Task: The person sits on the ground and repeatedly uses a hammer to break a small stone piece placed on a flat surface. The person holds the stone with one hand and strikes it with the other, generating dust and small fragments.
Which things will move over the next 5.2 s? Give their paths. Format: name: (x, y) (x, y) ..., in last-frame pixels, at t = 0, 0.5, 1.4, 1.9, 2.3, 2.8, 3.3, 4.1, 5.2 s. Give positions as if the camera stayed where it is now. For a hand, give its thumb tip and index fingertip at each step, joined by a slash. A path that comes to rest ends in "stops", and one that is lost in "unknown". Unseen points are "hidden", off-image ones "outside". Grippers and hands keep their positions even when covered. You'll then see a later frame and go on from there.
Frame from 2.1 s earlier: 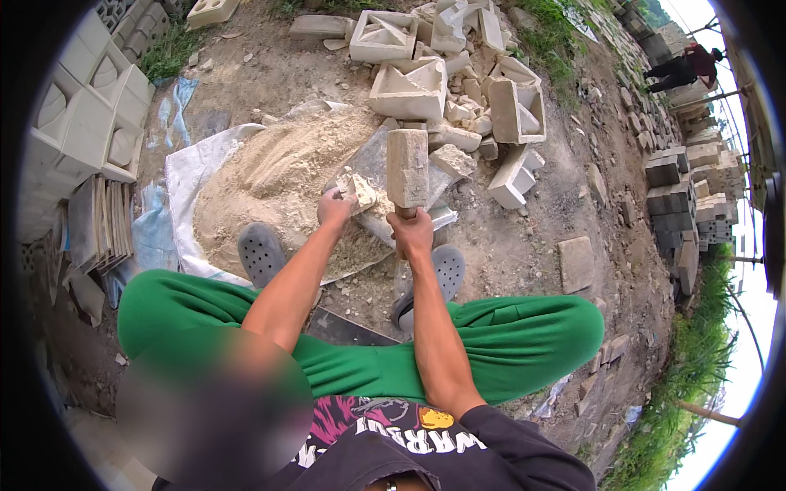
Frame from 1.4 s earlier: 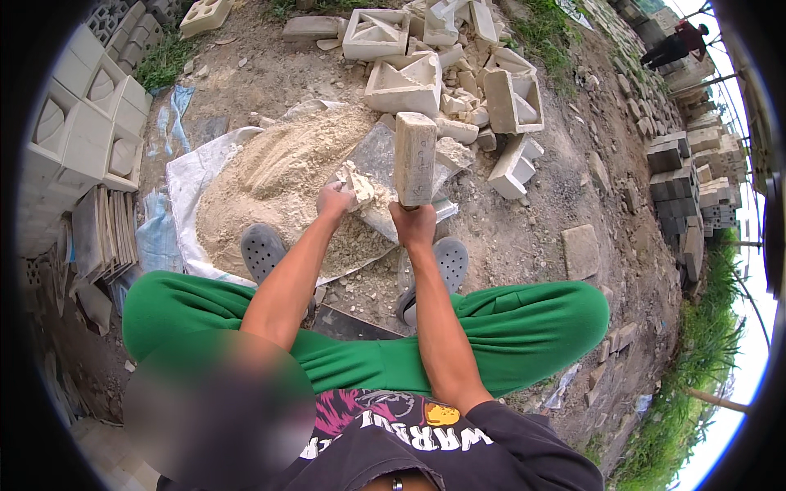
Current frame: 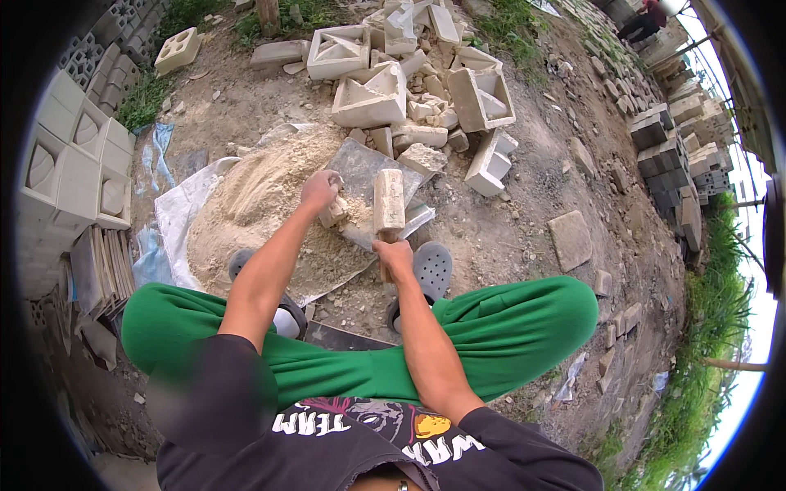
wooden mallet: (389, 209) (388, 206) (391, 206) (388, 173) (362, 206) (372, 209) (380, 189) (394, 208) (369, 191)
small pale stone piece: (334, 210) (353, 203) (355, 201) (347, 204) (336, 203) (341, 201) (341, 204) (347, 197) (331, 206)
left hand: (336, 184)/(337, 174) (357, 203)/(351, 195) (355, 209)/(353, 190) (350, 204)/(348, 192) (336, 203)/(332, 191) (333, 204)/(331, 189) (332, 204)/(331, 190) (350, 205)/(351, 201) (315, 175)/(312, 169)
right hand: (378, 244)/(385, 246) (375, 243)/(383, 246) (375, 242)/(385, 244) (375, 217)/(382, 216) (366, 244)/(376, 240) (369, 242)/(378, 236) (364, 228)/(374, 222) (377, 242)/(387, 245) (364, 229)/(374, 224)

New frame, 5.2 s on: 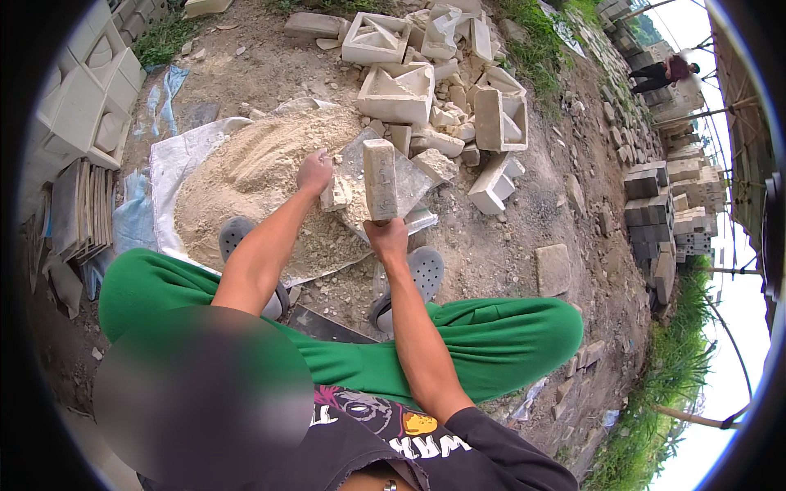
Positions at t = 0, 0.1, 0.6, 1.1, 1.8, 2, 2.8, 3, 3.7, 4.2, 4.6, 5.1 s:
wooden mallet: (381, 185) (369, 199) (415, 197) (391, 177) (382, 193) (396, 176) (403, 202) (401, 200) (399, 199) (398, 199) (398, 199) (402, 187)
small pale stone piece: (335, 191) (336, 191) (345, 195) (343, 192) (341, 193) (342, 191) (339, 193) (330, 206) (337, 222) (343, 196) stops
left hand: (327, 157)/(325, 150) (330, 159)/(329, 150) (355, 183)/(359, 182) (339, 174)/(337, 167) (345, 202)/(336, 176) (344, 202)/(335, 177) (337, 209)/(329, 177) (330, 222)/(320, 190) (336, 240)/(327, 208) (346, 211)/(336, 184) (350, 189)/(348, 181) (350, 208)/(340, 181)
right hand: (367, 222)/(377, 219) (358, 237)/(364, 234) (391, 233)/(398, 234) (371, 214)/(381, 214) (370, 231)/(382, 233) (377, 215)/(386, 217) (382, 234)/(387, 244) (380, 234)/(384, 242) (376, 233)/(380, 241) (374, 233)/(379, 239) (374, 232)/(379, 239) (377, 223)/(384, 226)

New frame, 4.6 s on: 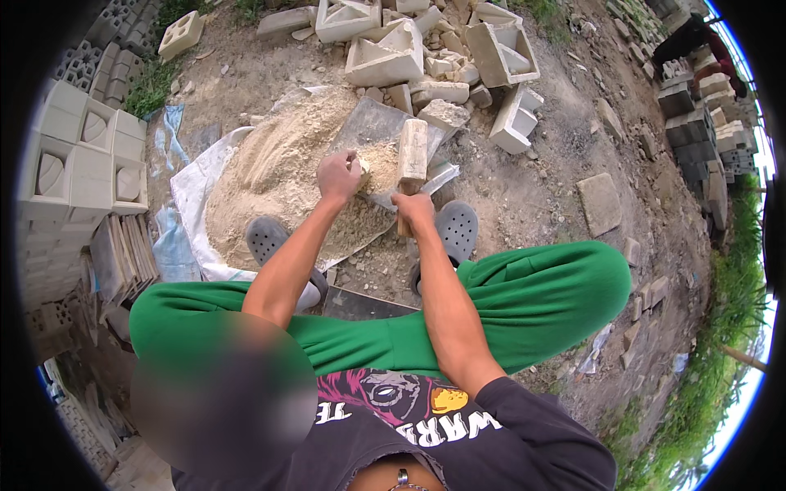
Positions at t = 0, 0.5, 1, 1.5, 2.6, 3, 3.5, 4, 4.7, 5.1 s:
wooden mallet: (413, 158) (410, 145) (389, 157) (390, 161) (388, 165) (387, 148) (377, 159) (375, 158) (384, 157) (387, 129)
left hand: (359, 162)/(355, 155) (365, 180)/(348, 157) (357, 182)/(343, 156) (360, 182)/(339, 155) (354, 179)/(342, 163) stops
right hand: (396, 198)/(404, 203) (393, 188)/(403, 189) (386, 198)/(397, 196) (385, 202)/(397, 200) (381, 205)/(388, 205) (382, 192)/(392, 189) (374, 201)/(385, 198) (374, 196)/(385, 191) (377, 198)/(385, 197) (370, 175)/(381, 167)

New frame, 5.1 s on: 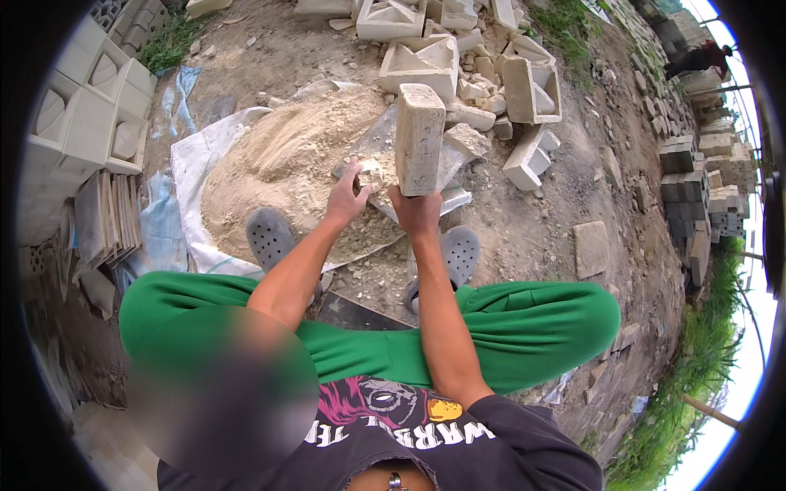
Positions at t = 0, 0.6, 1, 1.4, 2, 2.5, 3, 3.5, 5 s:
wooden mallet: (419, 145) (427, 154) (410, 156) (401, 176) (401, 172) (396, 176) (398, 171) (401, 174) (391, 171)
right hand: (392, 187)/(404, 181) (397, 194)/(405, 196) (393, 201)/(405, 201) (390, 219)/(403, 218) (389, 214)/(402, 214) (387, 220)/(400, 218) (386, 210)/(396, 208) (383, 214)/(387, 223) (382, 214)/(390, 215)

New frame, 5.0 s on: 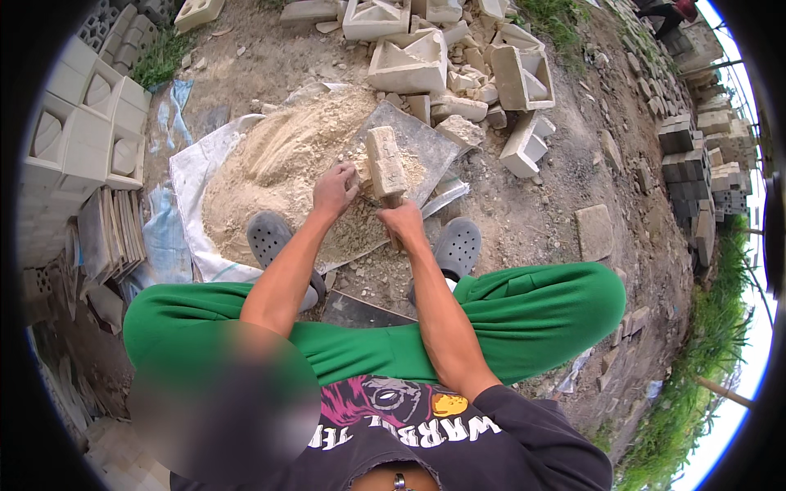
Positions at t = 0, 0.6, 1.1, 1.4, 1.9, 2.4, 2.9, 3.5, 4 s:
wooden mallet: (386, 168) (385, 162) (424, 124) (394, 166) (387, 172) (420, 167) (414, 169) (413, 164) (396, 171)
left hand: (359, 188)/(354, 168) (350, 188)/(356, 167) (353, 191)/(357, 168) (352, 187)/(355, 167) (353, 185)/(354, 166) (362, 192)/(346, 172) (371, 186)/(379, 168) (374, 178)/(377, 160) (373, 179)/(373, 169)
right hand: (379, 211)/(387, 212) (378, 209)/(388, 204) (390, 173)/(400, 168) (385, 211)/(397, 212) (378, 213)/(389, 210) (403, 207)/(409, 214) (393, 208)/(397, 216) (398, 205)/(407, 206) (386, 212)/(394, 216)

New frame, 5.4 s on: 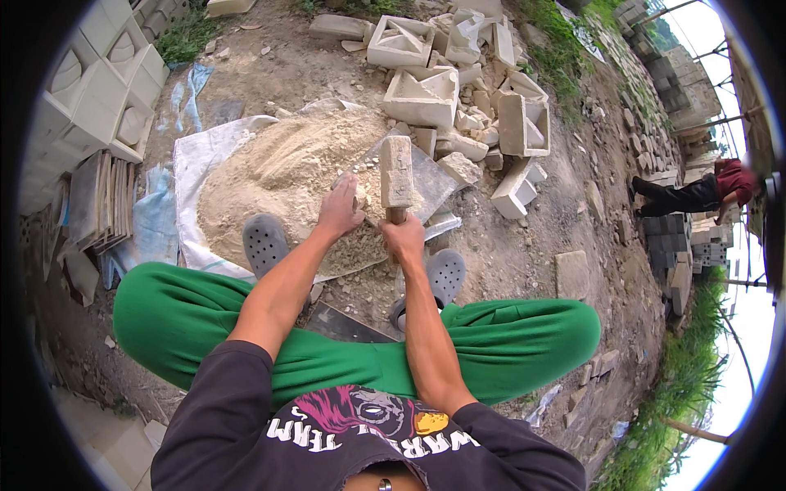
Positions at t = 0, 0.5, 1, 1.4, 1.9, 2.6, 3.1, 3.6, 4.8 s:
wooden mallet: (397, 178) (388, 190) (433, 188) (417, 181) (384, 182) (387, 192) (390, 195) (437, 198) (421, 159)
left hand: (359, 210)/(353, 176) (358, 211)/(355, 174) (359, 215)/(352, 194) (372, 209)/(366, 186) (355, 212)/(347, 191) (360, 210)/(353, 191) (362, 209)/(356, 190) (370, 213)/(365, 193) (367, 208)/(364, 187)
right hand: (382, 221)/(390, 223) (380, 233)/(387, 236) (408, 221)/(409, 228) (395, 220)/(398, 229) (377, 224)/(387, 220) (381, 236)/(391, 237) (380, 235)/(389, 234) (414, 232)/(423, 237) (395, 202)/(401, 206)

